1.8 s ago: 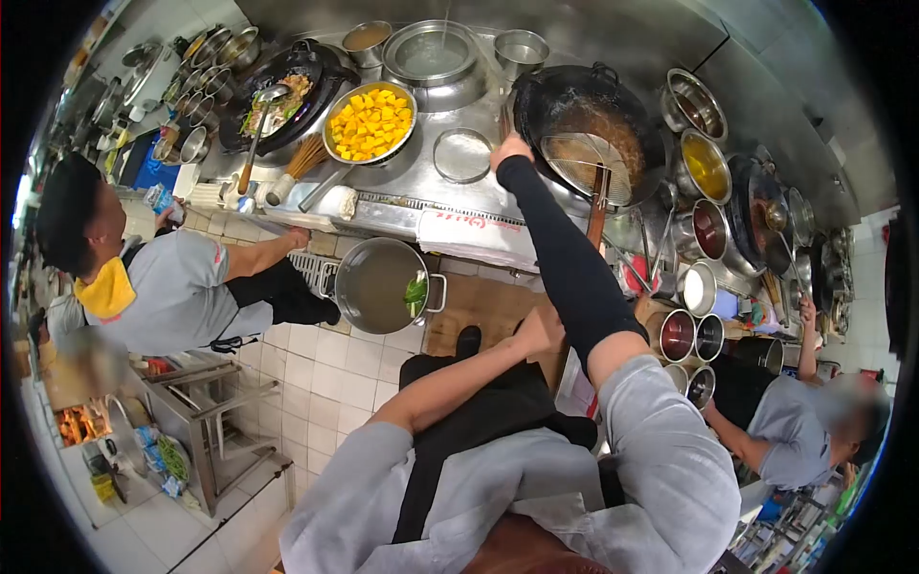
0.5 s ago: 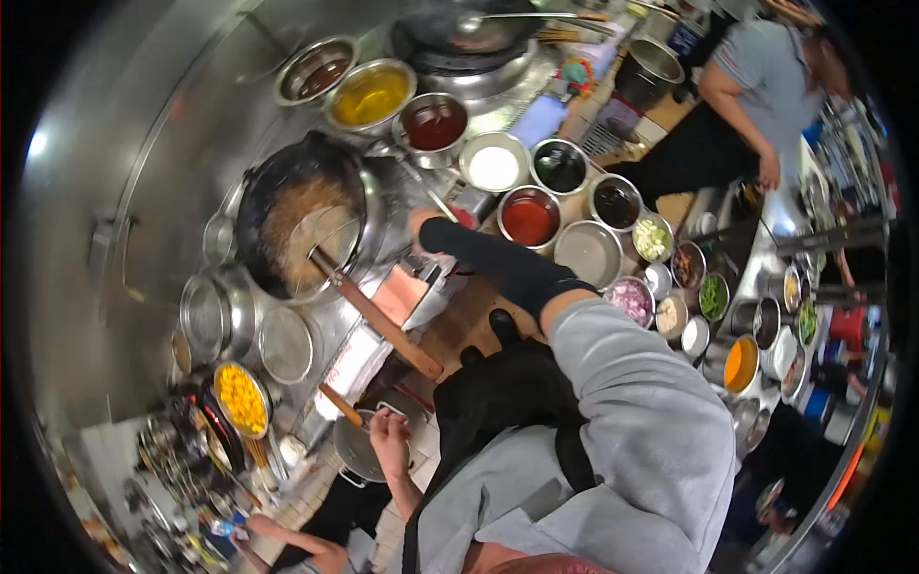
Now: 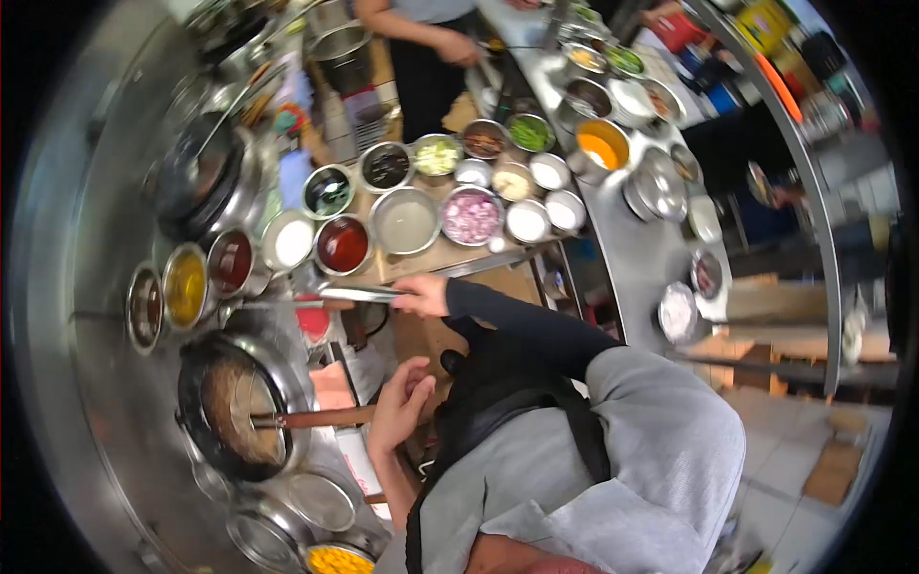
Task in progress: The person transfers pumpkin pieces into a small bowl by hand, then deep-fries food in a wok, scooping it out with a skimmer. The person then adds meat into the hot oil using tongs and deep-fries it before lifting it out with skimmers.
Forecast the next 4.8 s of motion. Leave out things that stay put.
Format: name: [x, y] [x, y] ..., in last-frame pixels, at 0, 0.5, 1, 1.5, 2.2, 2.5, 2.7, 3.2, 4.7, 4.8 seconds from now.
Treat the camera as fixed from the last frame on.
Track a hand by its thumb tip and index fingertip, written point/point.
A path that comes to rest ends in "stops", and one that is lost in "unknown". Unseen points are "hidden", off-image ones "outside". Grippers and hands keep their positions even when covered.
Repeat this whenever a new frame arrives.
metal tongs: [365, 294] [663, 306] [702, 338] [672, 288] [689, 290] [726, 300] [740, 299] [674, 246] [200, 418] [203, 414]
small bowl of raw meat: [707, 274] [707, 274] [707, 274] [707, 274] [707, 274] [707, 274] [707, 276] [672, 255] [293, 508] [298, 513]
bowl of white floured pieces: [678, 313] [678, 313] [678, 313] [654, 298] [648, 268] [658, 268] [658, 268] hidden hidden hidden
left hand: [430, 383]/[427, 365] [565, 343]/[565, 331] [668, 319]/[663, 318] [636, 301]/[630, 301] [629, 273]/[625, 275] [698, 283]/[691, 284] [699, 279]/[695, 280] [653, 267]/[649, 269] [324, 520]/[326, 519] [329, 525]/[332, 523]
right hand: [394, 305]/[398, 304] [660, 339]/[664, 335] [692, 369]/[694, 369] [679, 325]/[682, 315] [690, 322]/[691, 316] [714, 331]/[712, 326] [724, 338]/[724, 331] [685, 296]/[683, 281] [201, 394]/[194, 385] [203, 397]/[196, 386]

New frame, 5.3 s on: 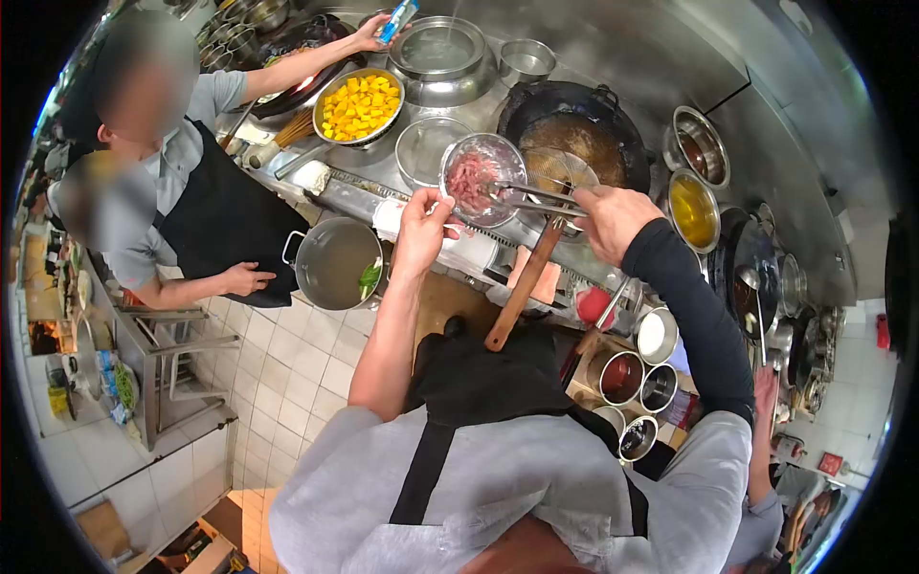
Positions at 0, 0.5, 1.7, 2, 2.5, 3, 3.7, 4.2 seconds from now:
metal tongs: [543, 198] [640, 143] [545, 182] [595, 137] [595, 122] [556, 180] [608, 141] [523, 187]
small bowl of raw meat: [482, 179] [487, 175] [464, 196] [468, 194] [439, 194] [479, 177] [433, 194] [461, 181]
left hand: [450, 200]/[448, 201] [462, 190]/[459, 195] [444, 205]/[441, 209] [450, 204]/[448, 207] [416, 212]/[415, 216] [450, 194]/[446, 197] [406, 214]/[406, 218] [435, 198]/[433, 202]
right hand: [587, 223]/[591, 206] [674, 170]/[682, 156] [596, 207]/[599, 191] [627, 160]/[637, 153] [621, 142]/[631, 137] [598, 194]/[606, 187] [621, 150]/[631, 151] [567, 208]/[571, 197]

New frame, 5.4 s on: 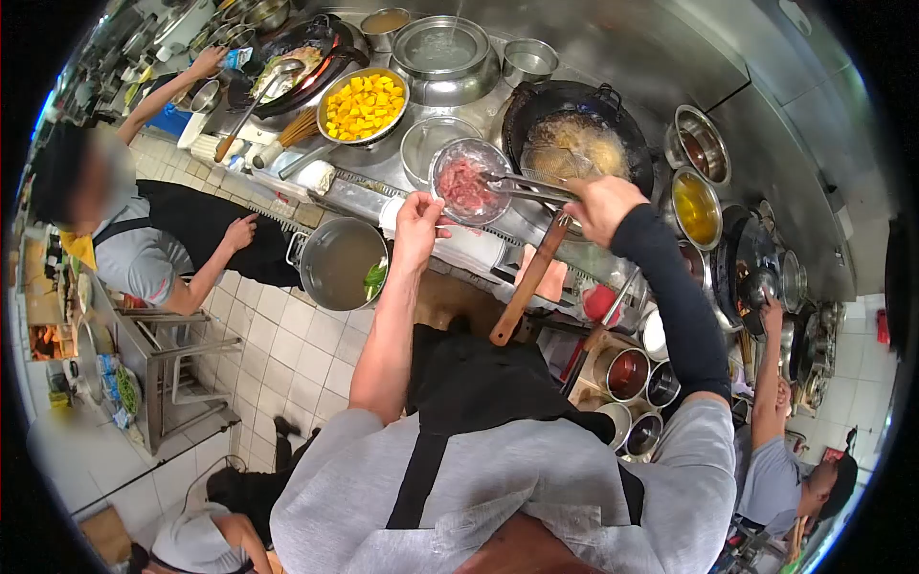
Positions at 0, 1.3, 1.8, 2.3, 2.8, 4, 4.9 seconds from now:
metal tongs: [534, 188] [556, 169] [606, 119] [526, 191] [595, 136] [615, 171] [561, 179]
small bowl of raw meat: [470, 181] [468, 184] [451, 185] [469, 179] [464, 175] [479, 172] [483, 176]
left hand: [441, 200]/[438, 204] [439, 201]/[437, 205] [420, 206]/[419, 209] [438, 199]/[436, 202] [434, 195]/[432, 199] [452, 188]/[449, 190] [457, 195]/[455, 198]
right hand: [573, 206]/[580, 195] [603, 195]/[607, 181] [624, 144]/[635, 145] [572, 210]/[578, 199] [616, 156]/[624, 154] [643, 197]/[650, 191] [602, 206]/[609, 195]

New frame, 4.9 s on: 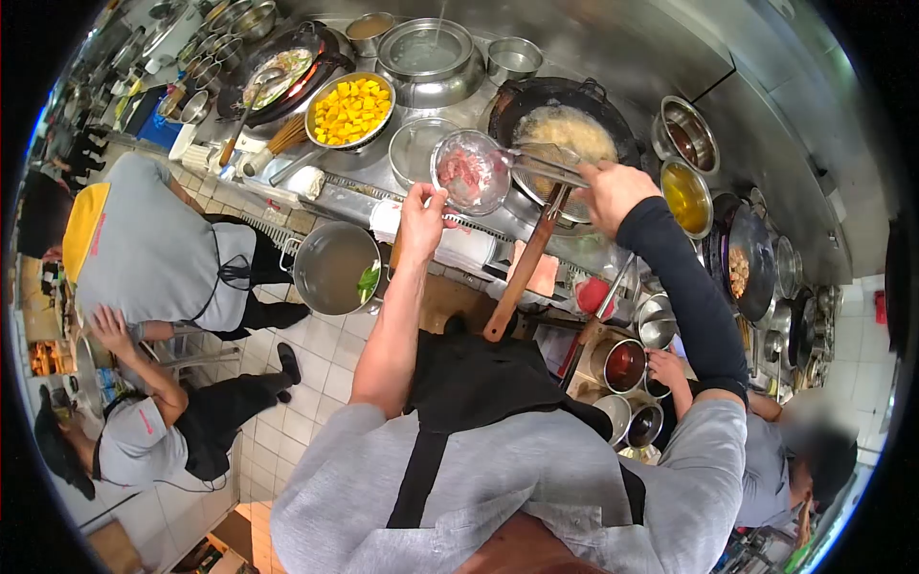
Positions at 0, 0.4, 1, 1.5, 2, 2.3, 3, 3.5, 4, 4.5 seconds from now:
metal tongs: [546, 168] [576, 128] [516, 164] [537, 156] [595, 105] [510, 175] [530, 170] [610, 153] [556, 173] [604, 171]
small bowl of raw meat: [470, 171] [450, 175] [455, 166] [447, 173] [429, 173] [452, 162] [457, 166] [431, 178] [448, 174] [453, 178]
left hand: [445, 190]/[442, 194] [424, 196]/[423, 198] [429, 182]/[426, 186] [422, 191]/[420, 195] [403, 195]/[401, 196] [423, 184]/[422, 187] [428, 185]/[427, 189] [406, 198]/[404, 202] [418, 195]/[417, 196] [422, 199]/[421, 202]
right hand: [588, 193]/[595, 182] [597, 148]/[608, 149] [561, 180]/[561, 161] [577, 175]/[586, 166] [613, 127]/[625, 122] [552, 195]/[561, 179] [565, 189]/[572, 178] [627, 186]/[637, 181] [597, 208]/[603, 191] [630, 202]/[635, 191]

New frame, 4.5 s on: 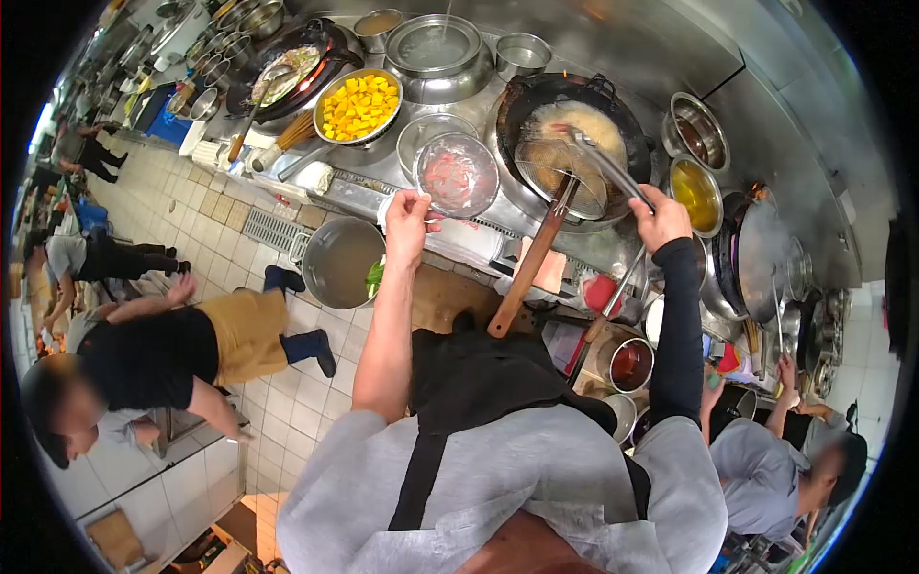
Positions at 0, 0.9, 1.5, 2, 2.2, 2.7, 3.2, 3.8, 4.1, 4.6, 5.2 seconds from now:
metal tongs: [610, 168] [590, 273] stops
small bowl of raw meat: [457, 175] [432, 179] [553, 400] [419, 519] [393, 546] [389, 561] stops
left hand: [426, 196]/[425, 198] [395, 201]/[394, 201] [533, 369]/[536, 367] [427, 522]/[424, 511] [406, 547]/[402, 534] [422, 453]/[422, 452] [521, 288]/[525, 295] [387, 274]/[386, 275] [327, 178]/[327, 179] [337, 129]/[337, 125] [341, 133]/[341, 129]
right hand: [635, 200]/[641, 189] [608, 287]/[622, 293] [424, 448]/[426, 450] [368, 465]/[375, 460] [354, 471]/[364, 467] [355, 456]/[360, 453] [413, 439]/[419, 435] [468, 384]/[465, 383] [479, 385]/[477, 383] [466, 394]/[468, 392] [461, 387]/[462, 384]

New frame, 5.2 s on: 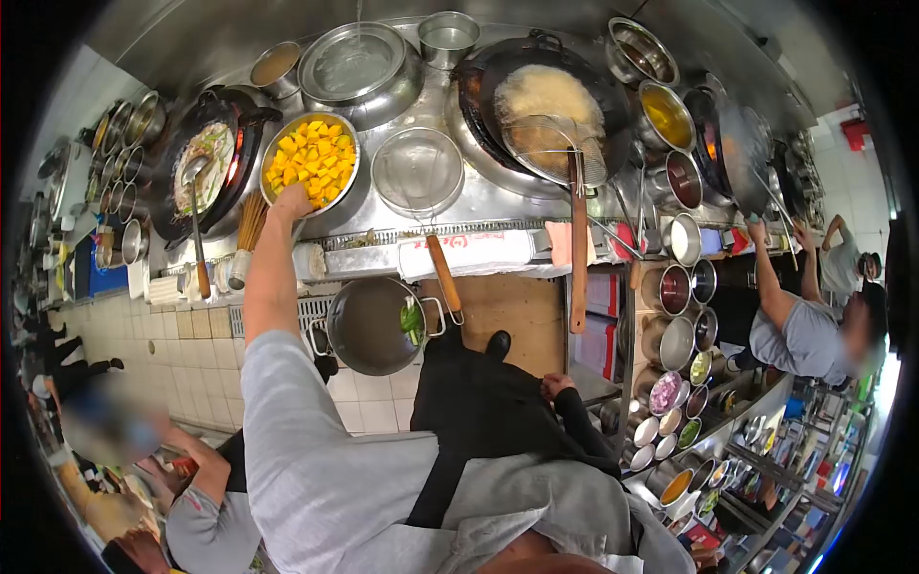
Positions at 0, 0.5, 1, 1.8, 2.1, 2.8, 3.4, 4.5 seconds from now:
handful of pumpkin pieces: [300, 185] [304, 210] [546, 352] [578, 435] [587, 455] hidden hidden hidden
left hand: [308, 204]/[303, 198] [294, 212]/[297, 201] [545, 362]/[551, 337] [562, 419]/[565, 410] [499, 389]/[495, 382] [479, 371]/[476, 365] [539, 312]/[528, 311] [456, 326]/[466, 327]
right hand: [543, 380]/[541, 376] [528, 378]/[525, 371] [572, 333]/[542, 323] [586, 434]/[585, 428] [594, 461]/[595, 455] [561, 369]/[554, 368] [559, 280]/[551, 286] [531, 309]/[524, 308]

